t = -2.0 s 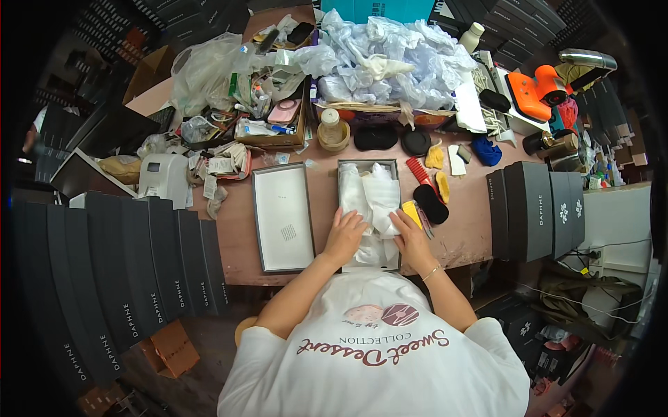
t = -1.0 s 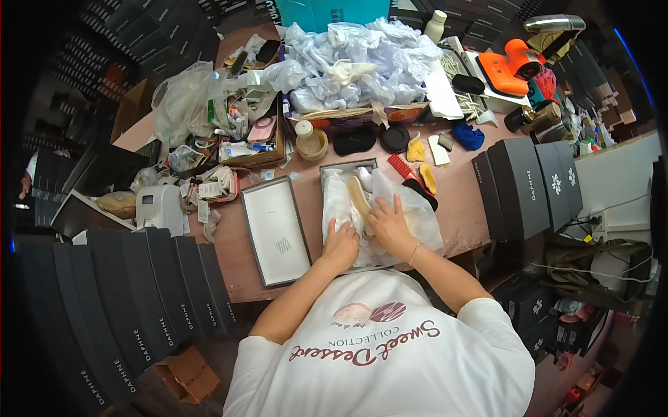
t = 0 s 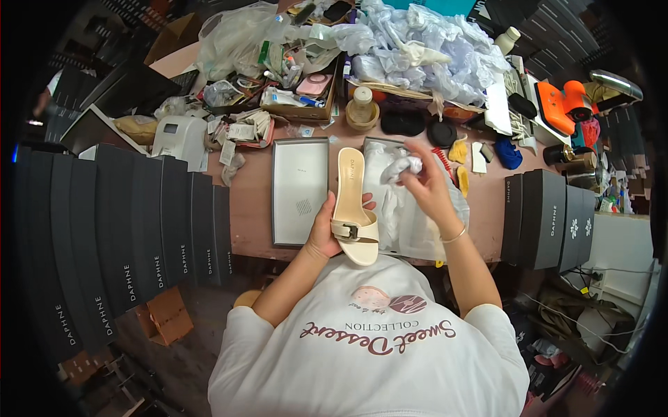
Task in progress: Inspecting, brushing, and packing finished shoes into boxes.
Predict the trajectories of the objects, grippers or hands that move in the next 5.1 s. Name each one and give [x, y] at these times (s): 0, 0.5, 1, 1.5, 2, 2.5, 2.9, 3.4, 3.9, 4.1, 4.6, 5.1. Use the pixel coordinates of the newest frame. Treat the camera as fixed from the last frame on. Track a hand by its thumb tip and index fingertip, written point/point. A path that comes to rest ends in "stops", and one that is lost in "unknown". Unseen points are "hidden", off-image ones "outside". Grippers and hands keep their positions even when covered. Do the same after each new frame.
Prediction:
cream high-heeled mule: [352, 206] [359, 217] [351, 220] [342, 206] [336, 144] stops
translucent wrapping sheet: [430, 217] [430, 217] [430, 217] [430, 217] [430, 217] [430, 207] [348, 183] [305, 153] [315, 155] stops
white shoe dust bag: hidden hidden hidden hidden [387, 211] [455, 208] [473, 160] [378, 208] [476, 246] [461, 237] [377, 210] [378, 211]
white shoe dust bag: [388, 208] [388, 208] [388, 208] [388, 208] [388, 208] [388, 208] [381, 190] [377, 181] [488, 219] [485, 232] stops
crumpled white paper wad: [400, 167] [374, 227] [349, 232] hidden hidden hidden hidden hidden hidden hidden hidden hidden
crumpled white paper wad: hidden [405, 159] [405, 159] [405, 159] [405, 159] [405, 159] [405, 159] [405, 159] [412, 166] [407, 167] [390, 170] [362, 174]
left hand: [326, 190]/[361, 189] [347, 211]/[365, 203] [342, 218]/[364, 212] [332, 206]/[347, 200] [357, 210]/[361, 200] [394, 237]/[400, 229] [289, 190]/[304, 185] [343, 156]/[345, 153] [399, 182]/[406, 159] [391, 172]/[394, 158] [376, 167]/[382, 159] [360, 163]/[367, 164]
right hand: [399, 180]/[399, 154] [384, 237]/[378, 220] [351, 268]/[350, 233] [346, 252]/[351, 227] [405, 201]/[407, 194] [454, 202]/[459, 187] [481, 158]/[483, 140] [375, 213]/[382, 202] [491, 239]/[495, 231] [477, 229]/[477, 216] [379, 212]/[399, 189] [382, 208]/[407, 186]

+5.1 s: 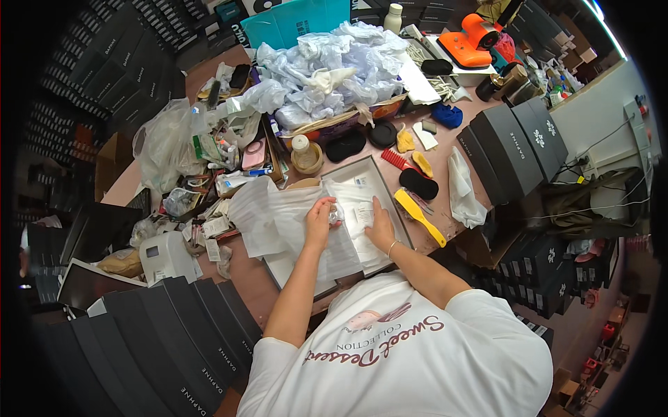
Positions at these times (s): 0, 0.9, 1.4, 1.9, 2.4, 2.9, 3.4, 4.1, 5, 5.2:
cream high-heeled mule: hidden hidden hidden hidden hidden hidden hidden hidden [385, 271] [352, 253]
translucent wrapping sheet: [287, 224] [383, 202] [371, 211] [367, 203] [362, 218] [369, 208] stops
white shoe dust bag: [464, 191] [464, 191] [464, 191] [464, 191] [464, 191] [460, 181] [374, 210] [378, 262] [296, 252] [296, 252]
crumpled white paper wad: [334, 215] hidden hidden [360, 202] stops
left hand: [327, 202]/[334, 200] [373, 207]/[368, 205] [345, 240]/[334, 232] [352, 233]/[347, 228] [351, 244]/[332, 234] [399, 231]/[372, 206] [315, 227]/[326, 214] [333, 269]/[325, 254] [357, 252]/[377, 243] [333, 248]/[354, 230]
right hand: [367, 227]/[377, 197] [463, 165]/[462, 123] [376, 231]/[362, 208] [405, 225]/[413, 189] [399, 228]/[401, 200] [467, 186]/[464, 180] [376, 283]/[358, 280] [403, 264]/[382, 244] [411, 238]/[406, 235] [380, 272]/[363, 246]

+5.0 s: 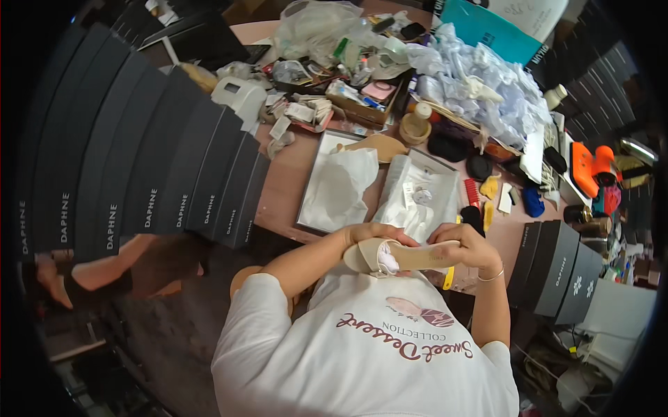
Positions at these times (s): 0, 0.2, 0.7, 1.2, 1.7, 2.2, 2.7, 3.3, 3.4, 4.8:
cream high-heeled mule: [399, 256] [389, 218] [384, 221] [403, 216] [386, 207] [392, 258] [384, 256] [396, 238] [398, 237] [406, 233]
yellow brush: [449, 277] [449, 277] [449, 277] [449, 277] [449, 277] [449, 277] [450, 236] [431, 237] [431, 260] [402, 256]
left hand: [393, 222]/[410, 232] [379, 202]/[404, 206] [368, 204]/[387, 203] [378, 195]/[390, 189] [356, 190]/[359, 180] [394, 230]/[404, 235] [386, 226]/[399, 236] [375, 199]/[402, 203] [383, 208]/[408, 206] [376, 202]/[413, 219]
right hand: [442, 247]/[438, 243] [399, 249]/[406, 217] [394, 251]/[387, 239] [417, 216]/[398, 211] [434, 226]/[412, 211] [405, 237]/[397, 227] [444, 257]/[449, 253] [436, 277]/[442, 251] [440, 298]/[444, 272] [448, 271]/[436, 252]

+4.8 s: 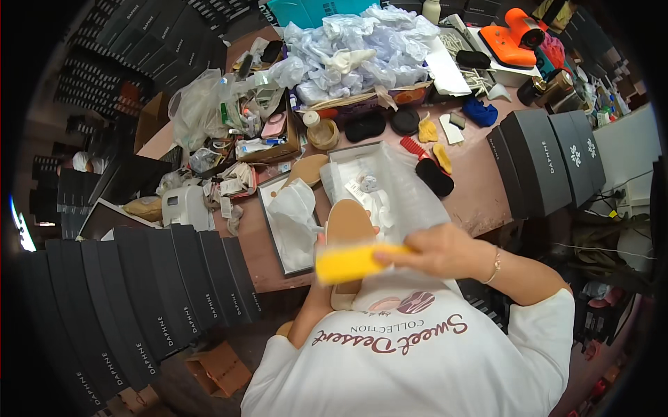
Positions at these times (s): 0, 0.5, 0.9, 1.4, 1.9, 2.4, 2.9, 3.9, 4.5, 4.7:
cream high-heeled mule: [305, 171] [305, 171] [305, 171] [305, 171] [313, 177] [298, 179] [367, 220] stops
cream high-heeled mule: [348, 242] [324, 233] [297, 227] [291, 219] [280, 225] [280, 225] [280, 225] [304, 248] [330, 241] [339, 238]
yellow brush: [357, 263] [441, 140] [480, 161] [485, 190] stops
crumpled white paper wad: [368, 185] [368, 185] [368, 185] [368, 185] [366, 183] [381, 182] [374, 185] [358, 192] [368, 130] hidden
left hand: [313, 229]/[360, 218] [290, 211]/[321, 192] [258, 202]/[289, 188] [302, 210]/[279, 204] [311, 179]/[323, 183] [275, 187]/[286, 172] [343, 229]/[372, 217] [297, 237]/[293, 211] [324, 228]/[323, 216] [333, 225]/[328, 209]
right hand: [414, 248]/[388, 241] [463, 165]/[460, 143] [481, 178]/[484, 164] [386, 189]/[382, 181] [376, 198]/[365, 188] [387, 184]/[374, 174] [368, 252]/[366, 240] [357, 181]/[346, 177] [370, 132]/[374, 118] [344, 189]/[345, 148]

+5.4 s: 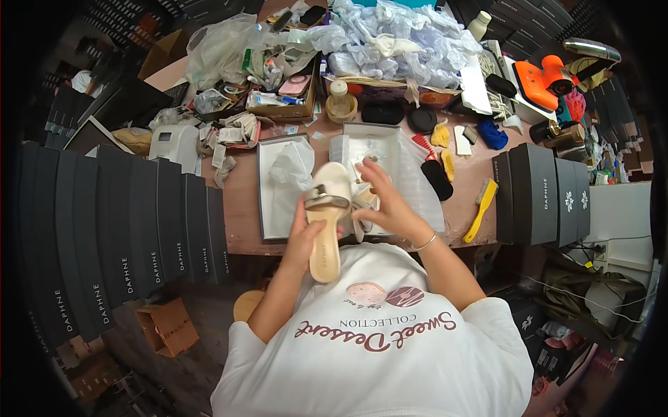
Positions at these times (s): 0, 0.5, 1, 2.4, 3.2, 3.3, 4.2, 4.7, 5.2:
cream high-heeled mule: [361, 208] [363, 212] [365, 155] [381, 203] [383, 198] [379, 196] hidden hidden hidden
cream high-heeled mule: [327, 220] [295, 204] [284, 198] [337, 206] [325, 201] [322, 202] [355, 209] [372, 207] [369, 207]
left hand: [323, 221]/[311, 192] [288, 218]/[293, 215] [276, 212]/[280, 198] [328, 195]/[338, 183] [312, 168]/[327, 165] [309, 168]/[324, 165] [357, 229]/[357, 182] [379, 227]/[364, 173] [356, 186]/[366, 170]
right hand: [360, 207]/[358, 177] [367, 198]/[362, 188] [374, 156]/[370, 146] [391, 194]/[372, 188] [392, 178]/[376, 176] [383, 178]/[371, 179] [365, 178]/[352, 168] [379, 177]/[366, 170] [390, 172]/[371, 167]

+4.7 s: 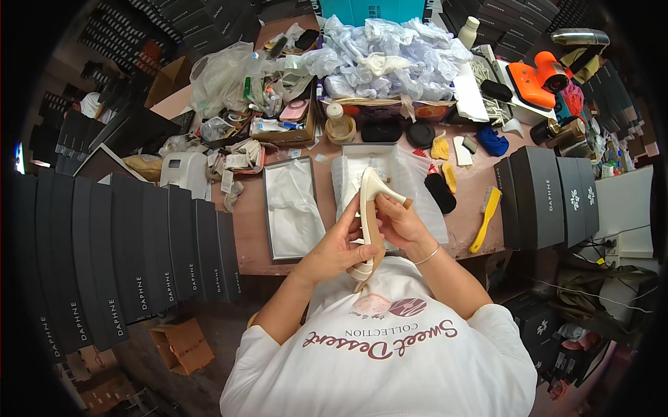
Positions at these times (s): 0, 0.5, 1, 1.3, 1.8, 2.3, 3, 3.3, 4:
cream high-heeled mule: [371, 224] [368, 224] [362, 228] [366, 219] [347, 210] [336, 215] [390, 201] [406, 189] [363, 226]
white shoe dust bag: [293, 208] [293, 208] [293, 208] [293, 208] [293, 208] [293, 208] [298, 212] [313, 180] [326, 180]
left hand: [377, 243]/[362, 192] [353, 205]/[365, 189] [366, 223]/[368, 197] [316, 205]/[305, 183] [298, 205]/[318, 198] [336, 203]/[358, 194] [294, 182]/[292, 182] [290, 174]/[294, 193] [321, 236]/[326, 215]
right hand: [377, 195]/[365, 188] [388, 189]/[370, 186] [391, 184]/[376, 175] [395, 179]/[391, 178] [371, 233]/[377, 188] [351, 265]/[350, 248] [405, 232]/[393, 204] [432, 196]/[401, 190] [365, 210]/[347, 207]

